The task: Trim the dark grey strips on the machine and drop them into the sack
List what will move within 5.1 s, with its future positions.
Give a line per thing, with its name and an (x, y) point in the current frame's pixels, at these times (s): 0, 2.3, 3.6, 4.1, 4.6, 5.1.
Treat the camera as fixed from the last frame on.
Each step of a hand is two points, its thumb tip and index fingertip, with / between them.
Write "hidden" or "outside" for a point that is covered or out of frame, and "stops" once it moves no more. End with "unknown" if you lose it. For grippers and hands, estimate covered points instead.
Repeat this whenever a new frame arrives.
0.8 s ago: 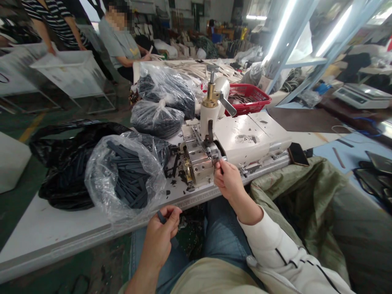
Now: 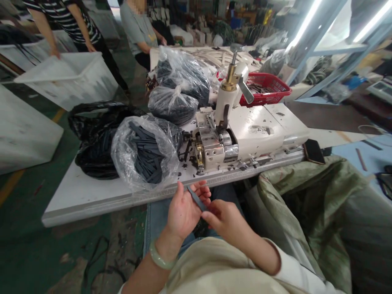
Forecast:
bunch of dark grey strips: hidden hidden hidden (124, 151) (128, 153) (133, 155)
right hand: (208, 207)/(211, 216) (296, 198)/(294, 191) unknown

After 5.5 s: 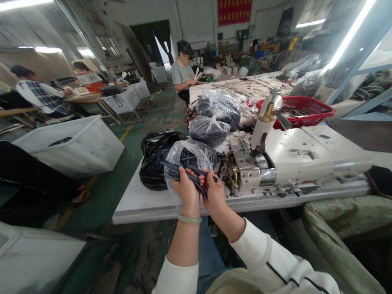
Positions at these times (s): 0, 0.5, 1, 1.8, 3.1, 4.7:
bunch of dark grey strips: (183, 174) (180, 190) (185, 189) (198, 191) (236, 211) (229, 210)
dark grey strip: (205, 174) (211, 186) (262, 169) (389, 228) hidden hidden
dark grey strip: hidden hidden hidden hidden (254, 201) (385, 236)
left hand: (182, 166)/(184, 171) (172, 168)/(175, 174) (182, 172)/(184, 173) (200, 173)/(204, 176) (252, 212)/(243, 224) (241, 202)/(241, 206)
right hand: (210, 169)/(204, 170) (218, 189)/(216, 183) (266, 173)/(264, 182) (381, 233)/(367, 232) (262, 185)/(256, 184) (381, 234)/(375, 237)

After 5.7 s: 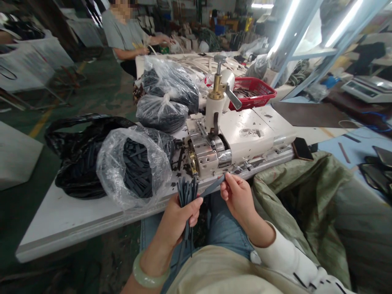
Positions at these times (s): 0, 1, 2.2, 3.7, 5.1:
bunch of dark grey strips: (187, 208) (167, 214) (175, 202) (183, 211) (186, 210)
dark grey strip: (214, 186) (201, 210) (270, 163) hidden hidden
dark grey strip: hidden hidden hidden (202, 198) (216, 174)
left hand: (203, 198)/(200, 198) (188, 211)/(185, 211) (186, 190)/(188, 194) (198, 199)/(195, 207) (204, 203)/(198, 203)
right hand: (226, 173)/(224, 184) (207, 219)/(199, 198) (268, 167)/(259, 172) (210, 187)/(205, 186) (216, 175)/(209, 183)

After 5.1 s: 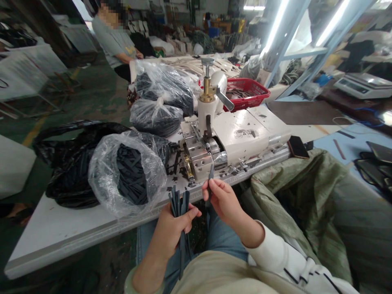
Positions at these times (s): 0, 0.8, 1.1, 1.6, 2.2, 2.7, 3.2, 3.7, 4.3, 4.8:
bunch of dark grey strips: (181, 216) (172, 214) (178, 218) (186, 233) (172, 219) (172, 217) (171, 215) (166, 213) (167, 211) (175, 217)
dark grey strip: (211, 177) (227, 152) hidden hidden hidden hidden hidden hidden hidden hidden
dark grey strip: hidden hidden hidden (200, 212) (204, 204) (198, 208) (206, 205) (205, 171) (209, 153) hidden
left hand: (200, 208)/(194, 208) (189, 202)/(186, 203) (191, 203)/(194, 203) (205, 220)/(201, 220) (189, 203)/(186, 205) (191, 207)/(189, 205) (189, 208)/(188, 203) (183, 199)/(181, 199) (183, 199)/(181, 200) (188, 201)/(189, 204)
right hand: (211, 179)/(204, 187) (228, 148)/(226, 159) (287, 190)/(292, 192) (205, 196)/(207, 210) (219, 203)/(222, 208) (203, 213)/(193, 205) (205, 212)/(203, 196) (205, 173)/(206, 181) (209, 150)/(210, 160) unknown

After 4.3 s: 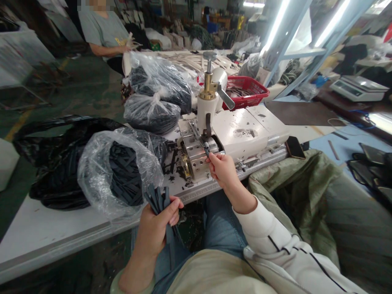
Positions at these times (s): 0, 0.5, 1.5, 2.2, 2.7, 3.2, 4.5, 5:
bunch of dark grey strips: (164, 214) (172, 220) (181, 227) (170, 216) (173, 219) (181, 222) (170, 217) (158, 220)
dark grey strip: hidden hidden (200, 202) (208, 157) (230, 152) hidden hidden hidden
dark grey strip: hidden hidden hidden hidden hidden hidden (198, 227) (193, 212)
left hand: (181, 201)/(178, 202) (186, 203)/(187, 207) (196, 210)/(197, 219) (182, 200)/(180, 216) (183, 198)/(185, 211) (179, 193)/(197, 204) (187, 203)/(181, 212) (186, 215)/(182, 212)

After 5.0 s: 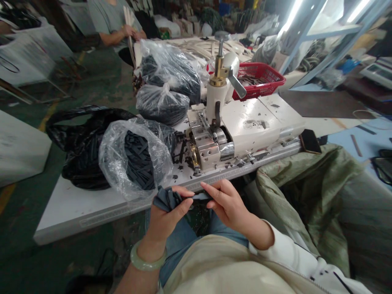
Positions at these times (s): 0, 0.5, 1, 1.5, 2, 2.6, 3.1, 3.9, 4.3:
bunch of dark grey strips: (168, 202) (167, 197) (154, 196) (171, 198) (163, 193) (168, 193) (195, 201) (179, 198) (188, 200)
dark grey strip: (201, 197) (204, 192) (199, 187) (200, 196) (216, 145) (227, 142) hidden hidden hidden
left hand: (194, 200)/(190, 196) (190, 193)/(188, 190) (181, 191)/(176, 187) (191, 194)/(189, 189) (181, 186)/(181, 185) (183, 185)/(184, 184) (203, 190)/(208, 178) (190, 189)/(190, 182) (200, 188)/(197, 194)
right hand: (208, 205)/(200, 187) (204, 200)/(206, 181) (214, 196)/(220, 171) (206, 200)/(203, 206) (218, 149)/(216, 158) (228, 142)/(225, 151) (292, 187)/(303, 187) (213, 207)/(207, 217) (212, 207)/(204, 214)

